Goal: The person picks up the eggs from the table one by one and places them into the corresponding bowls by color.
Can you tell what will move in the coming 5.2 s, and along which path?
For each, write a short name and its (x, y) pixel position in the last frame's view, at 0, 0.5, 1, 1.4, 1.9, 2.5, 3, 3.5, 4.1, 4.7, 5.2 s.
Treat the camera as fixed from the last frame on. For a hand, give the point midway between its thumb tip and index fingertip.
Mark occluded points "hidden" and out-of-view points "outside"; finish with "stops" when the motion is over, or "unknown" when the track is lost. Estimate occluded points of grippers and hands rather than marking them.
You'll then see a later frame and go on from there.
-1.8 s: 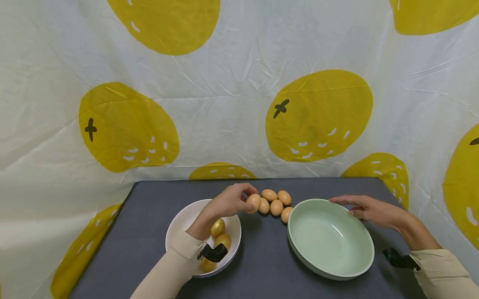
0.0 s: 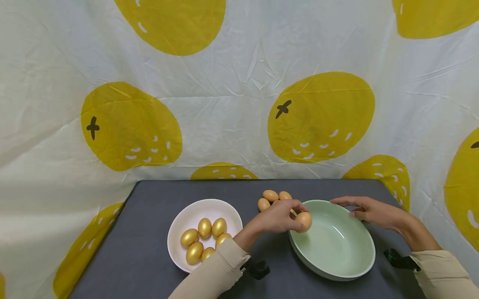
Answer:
brown egg: (303, 222) (314, 225) (320, 231) (322, 239) (319, 242) stops
left hand: (311, 222) (322, 225) (329, 232) (330, 240) (329, 234) (290, 200) (279, 202) (272, 204) (264, 210) (267, 212) (273, 205)

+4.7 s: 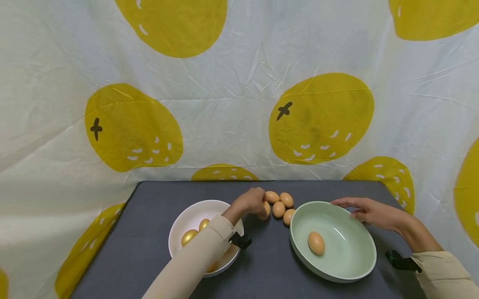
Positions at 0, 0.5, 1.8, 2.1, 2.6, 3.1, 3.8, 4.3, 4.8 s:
brown egg: (263, 210) (266, 206) (289, 211) (295, 214) (302, 218) (309, 223) (315, 230) (316, 232) (319, 235)
left hand: (267, 213) (274, 206) (297, 211) (302, 214) (310, 219) (317, 224) (323, 230) (323, 233) (328, 236)

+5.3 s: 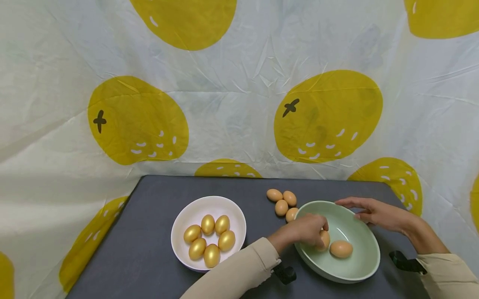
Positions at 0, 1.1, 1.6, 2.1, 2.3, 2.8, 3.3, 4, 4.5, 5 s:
brown egg: (323, 240) (314, 252) stops
left hand: (330, 240) (312, 207) (301, 199) (293, 202) (293, 203) (292, 205) (287, 207) (277, 211) (280, 217) (280, 216)

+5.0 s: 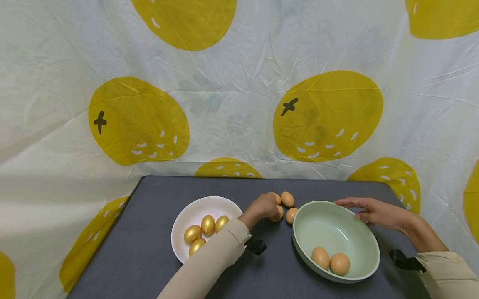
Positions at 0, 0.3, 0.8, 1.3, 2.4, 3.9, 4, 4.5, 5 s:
brown egg: (277, 213) (275, 213) (270, 211) (268, 208) (260, 200) (259, 193) stops
left hand: (280, 216) (277, 216) (273, 213) (271, 210) (264, 201) (262, 195) stops

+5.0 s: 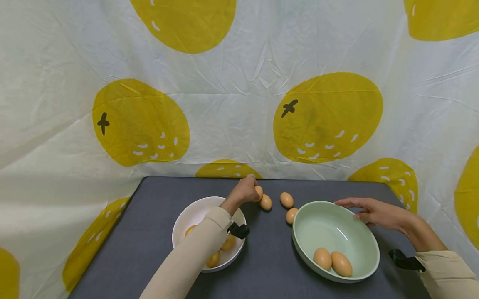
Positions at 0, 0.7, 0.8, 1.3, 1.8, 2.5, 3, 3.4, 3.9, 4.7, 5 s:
brown egg: (257, 194) (260, 188) (261, 188) (267, 194) (275, 200) (283, 209) (292, 214) (300, 218) (307, 221) (318, 230) (320, 234)
left hand: (261, 195) (267, 189) (268, 189) (273, 193) (282, 201) (289, 209) (299, 216) (307, 218) (314, 223) (325, 232) (327, 235)

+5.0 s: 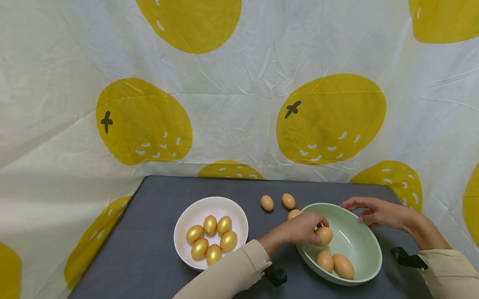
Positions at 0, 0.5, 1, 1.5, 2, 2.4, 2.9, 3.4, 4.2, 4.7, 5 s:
left hand: (330, 237) (332, 240) (331, 244) (327, 231) (308, 209) (295, 199) (280, 197) (276, 201) (275, 208) (277, 207) (278, 202)

